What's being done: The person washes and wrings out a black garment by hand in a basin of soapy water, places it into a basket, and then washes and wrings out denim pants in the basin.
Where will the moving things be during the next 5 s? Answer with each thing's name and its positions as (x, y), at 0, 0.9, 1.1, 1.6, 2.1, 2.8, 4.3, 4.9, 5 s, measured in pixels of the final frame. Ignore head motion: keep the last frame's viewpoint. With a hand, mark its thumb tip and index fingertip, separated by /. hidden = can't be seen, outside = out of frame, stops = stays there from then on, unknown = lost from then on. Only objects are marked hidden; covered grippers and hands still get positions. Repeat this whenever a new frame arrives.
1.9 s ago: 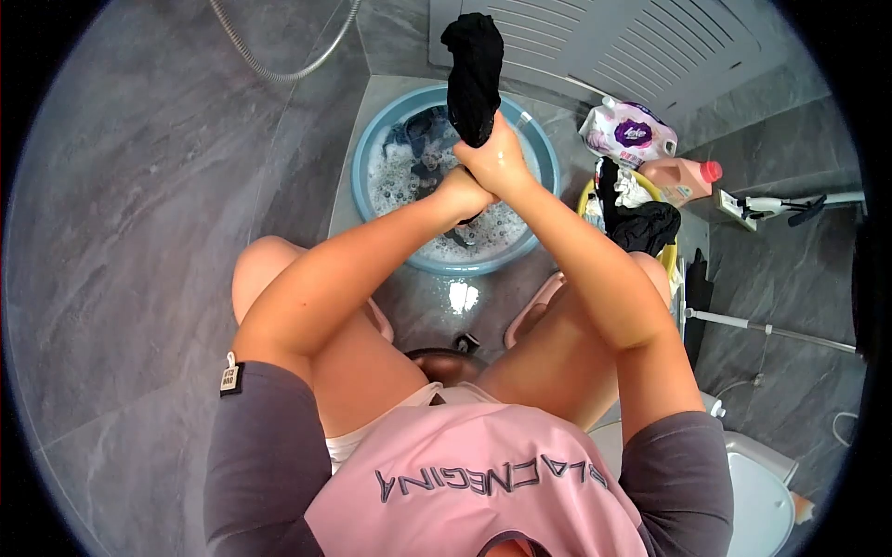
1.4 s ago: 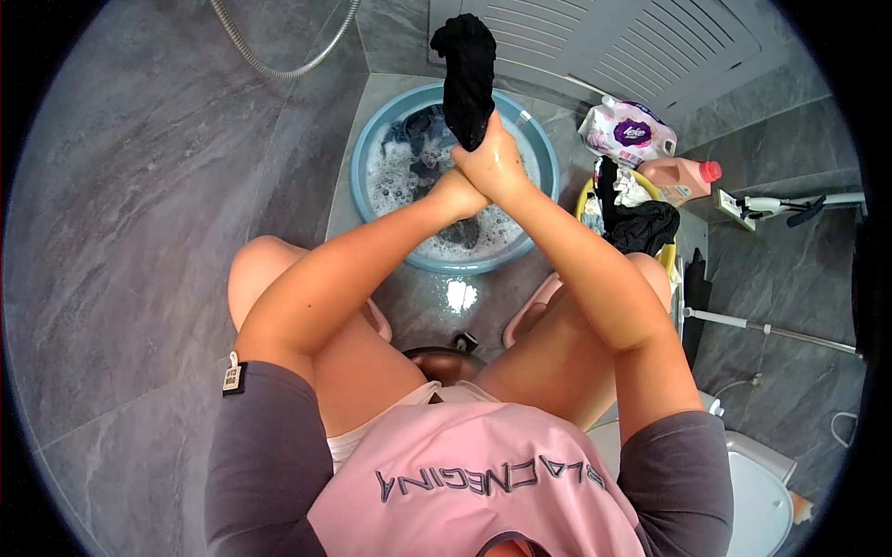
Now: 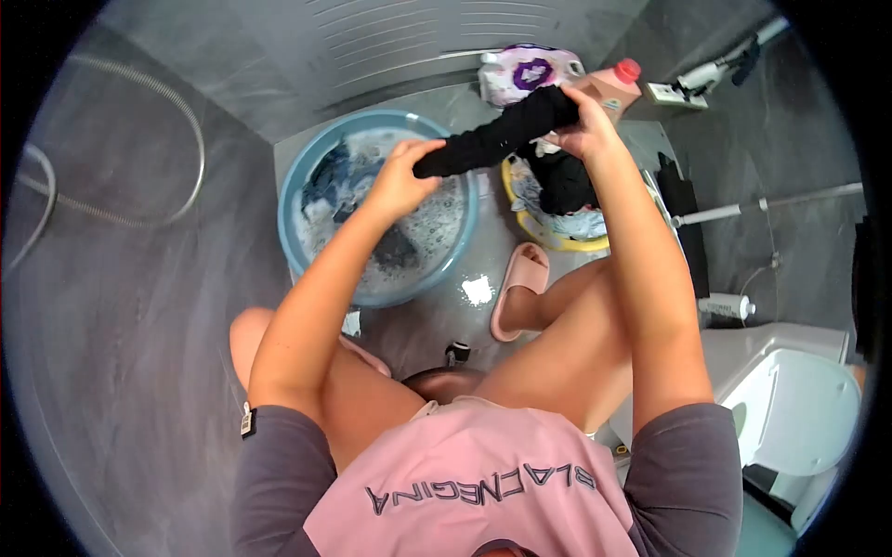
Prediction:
black garment: (499, 135) (577, 160) stops
blue denim pants: (341, 184) (341, 184) (341, 184) (341, 184) (370, 208) (374, 216) (397, 223) (388, 202) (389, 207)
left hand: (437, 182)/(443, 144) (510, 191)/(518, 170) (427, 216)/(416, 191) (398, 272)/(391, 262) (383, 254)/(386, 259) (336, 225)/(356, 227) (385, 221)/(390, 229) (326, 223)/(340, 211) (335, 235)/(346, 225)
right hand: (563, 86)/(550, 89) (562, 159)/(574, 148) (504, 178)/(512, 163) (410, 245)/(411, 209) (398, 245)/(405, 241) (378, 212)/(371, 202) (398, 196)/(402, 203) (320, 220)/(329, 216) (326, 234)/(332, 229)

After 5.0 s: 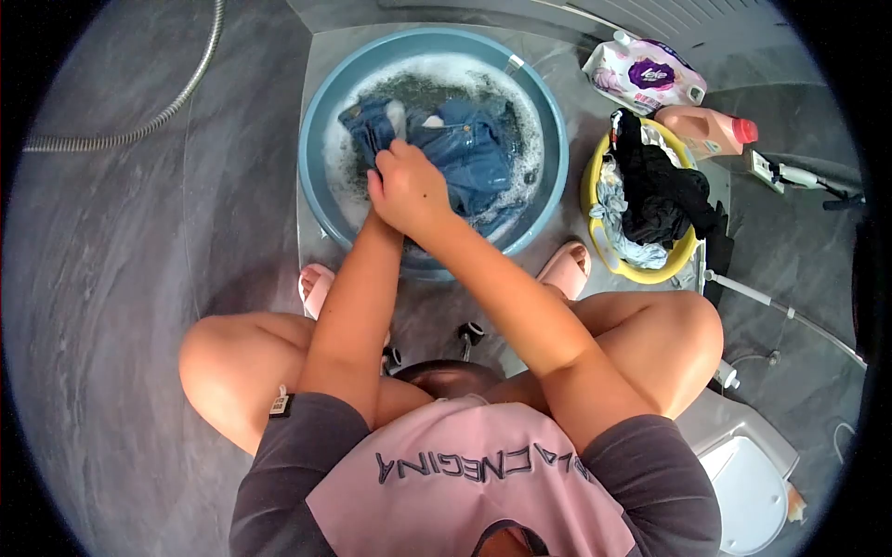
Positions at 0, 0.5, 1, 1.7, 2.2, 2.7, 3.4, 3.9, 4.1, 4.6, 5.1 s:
blue denim pants: (457, 153) (426, 170) (424, 161) (444, 148) (450, 136) (460, 160) (450, 212) (475, 196) (433, 244) (439, 237) (478, 222)
left hand: (378, 173)/(400, 163) (383, 140)/(421, 144) (351, 114)/(363, 114) (360, 113)/(348, 89) (409, 170)/(388, 160) (411, 178)/(399, 171) (471, 149)/(453, 127) (474, 104)/(481, 114) (378, 63)/(398, 80) (391, 75)/(426, 97) (468, 117)/(472, 136)
right hand: (376, 177)/(388, 172) (448, 152)/(480, 143) (470, 129)/(473, 125) (529, 119)/(543, 118) (430, 171)/(418, 145) (445, 216)/(445, 200) (464, 154)/(459, 123) (578, 47)/(533, 63) (383, 137)/(408, 153) (434, 110)/(442, 135) (493, 72)/(478, 111)

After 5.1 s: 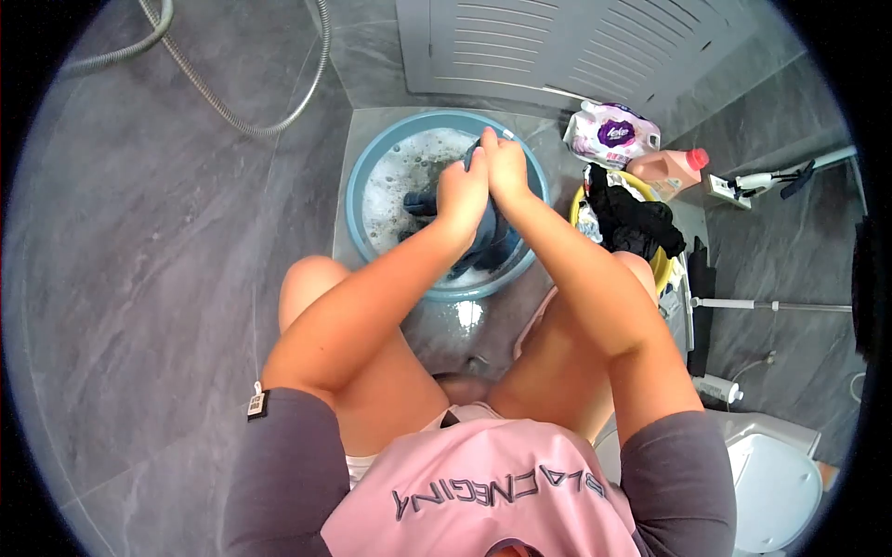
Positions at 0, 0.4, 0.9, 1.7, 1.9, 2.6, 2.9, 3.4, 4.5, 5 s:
blue denim pants: (482, 230) (469, 239) (481, 246) (464, 241) (472, 246) (452, 248) (451, 245) (444, 238) (474, 237) (468, 253)
left hand: (474, 154)/(477, 170) (462, 149)/(475, 165) (472, 171)/(486, 185) (428, 168)/(447, 181) (463, 187)/(470, 196) (418, 164)/(437, 170) (425, 158)/(440, 165) (419, 165)/(431, 175) (486, 176)/(492, 194) (465, 179)/(475, 189)
right hand: (487, 129)/(480, 156) (476, 146)/(479, 166) (488, 145)/(482, 176) (459, 187)/(453, 204) (482, 166)/(473, 187) (441, 175)/(447, 195) (444, 172)/(446, 191) (433, 204)/(444, 224) (491, 144)/(483, 169) (479, 161)/(471, 180)

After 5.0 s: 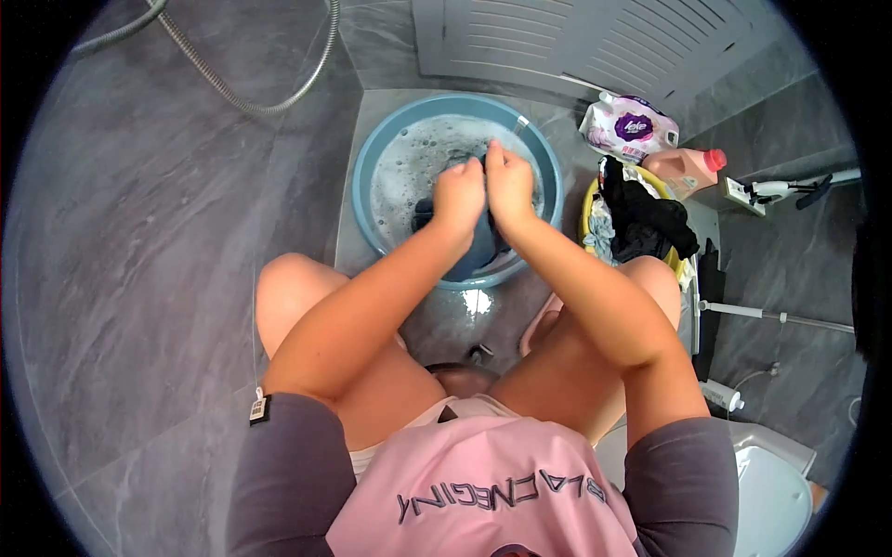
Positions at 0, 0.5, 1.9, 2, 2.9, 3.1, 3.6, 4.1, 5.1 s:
blue denim pants: (477, 241) (466, 244) (467, 245) (456, 232) (467, 208) (473, 211) (491, 195) (473, 193) (483, 180)
left hand: (477, 163)/(488, 174) (454, 155)/(468, 164) (465, 155)/(474, 165) (442, 142)/(452, 156) (450, 129)/(457, 141) (464, 182)/(483, 181) (449, 198)/(442, 166) (445, 151)/(443, 155) (441, 144)/(432, 150)
right hand: (493, 144)/(484, 164) (476, 158)/(474, 173) (480, 149)/(474, 173) (462, 166)/(460, 183) (473, 183)/(482, 169) (492, 178)/(498, 166) (553, 141)/(561, 142) (514, 146)/(507, 139) (554, 111)/(558, 109)

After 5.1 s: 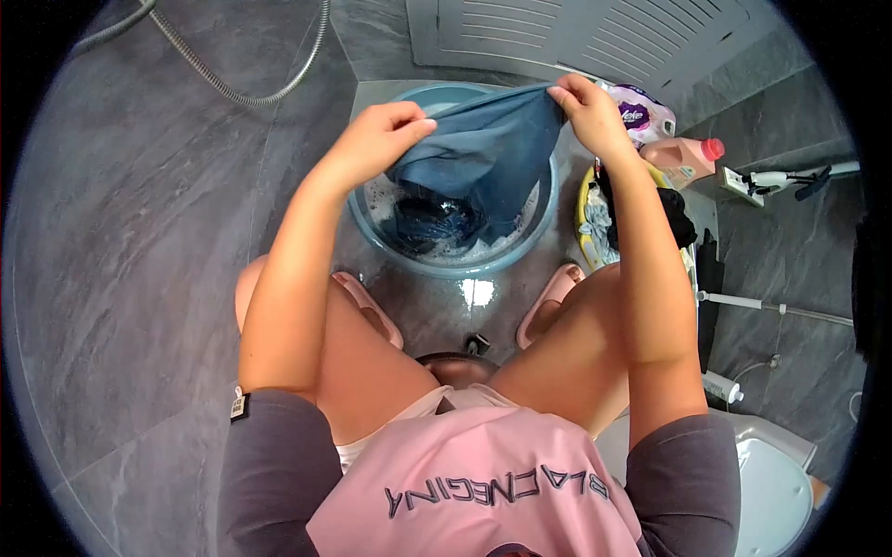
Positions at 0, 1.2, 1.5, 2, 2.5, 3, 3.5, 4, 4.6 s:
blue denim pants: (474, 164) (452, 165) (466, 161) (448, 154) (444, 174) (458, 163) (451, 190) (474, 199) (463, 175)
left hand: (430, 127)/(421, 134) (426, 89)/(441, 84) (450, 108)/(448, 104) (387, 118)/(382, 112) (425, 123)/(431, 106) (394, 155)/(383, 140) (398, 162)/(408, 157) (463, 211)/(461, 200) (403, 136)/(406, 130)
right hand: (547, 93)/(551, 92) (449, 198)/(470, 167) (476, 134)/(468, 137) (470, 148)/(450, 166) (456, 148)/(455, 127) (532, 99)/(518, 106) (506, 173)/(500, 162) (528, 173)/(504, 175) (518, 150)/(517, 123)

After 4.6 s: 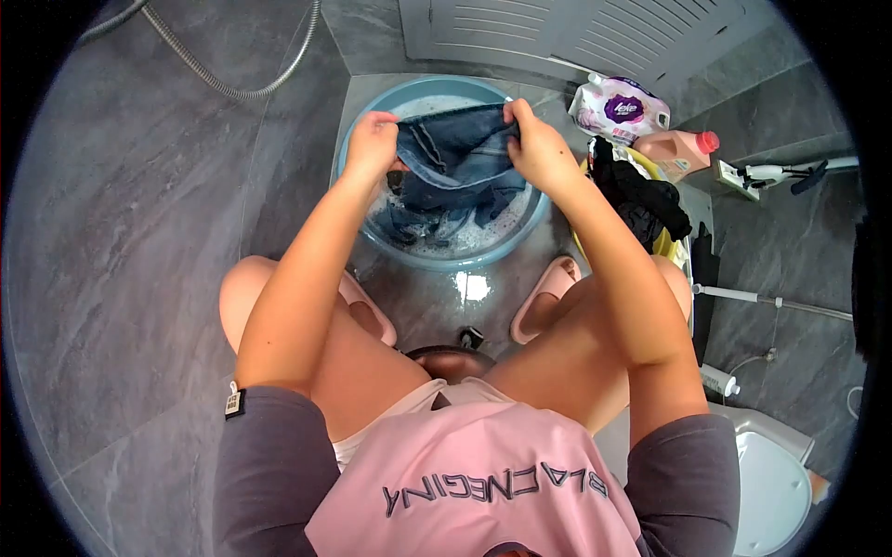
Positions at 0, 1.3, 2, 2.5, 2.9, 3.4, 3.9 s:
blue denim pants: (454, 167) (457, 182) (447, 174) (453, 162) (465, 198) (469, 188) (446, 200)
left hand: (394, 129)/(397, 123) (423, 236)/(426, 236) (391, 141)/(406, 134) (411, 96)/(421, 100) (445, 110)/(455, 119) (455, 100)/(468, 120) (416, 88)/(429, 102)
right hand: (510, 142)/(508, 114) (464, 242)/(460, 241) (523, 137)/(502, 129) (460, 127)/(464, 126) (455, 92)/(455, 115) (468, 89)/(465, 109) (431, 119)/(432, 130)

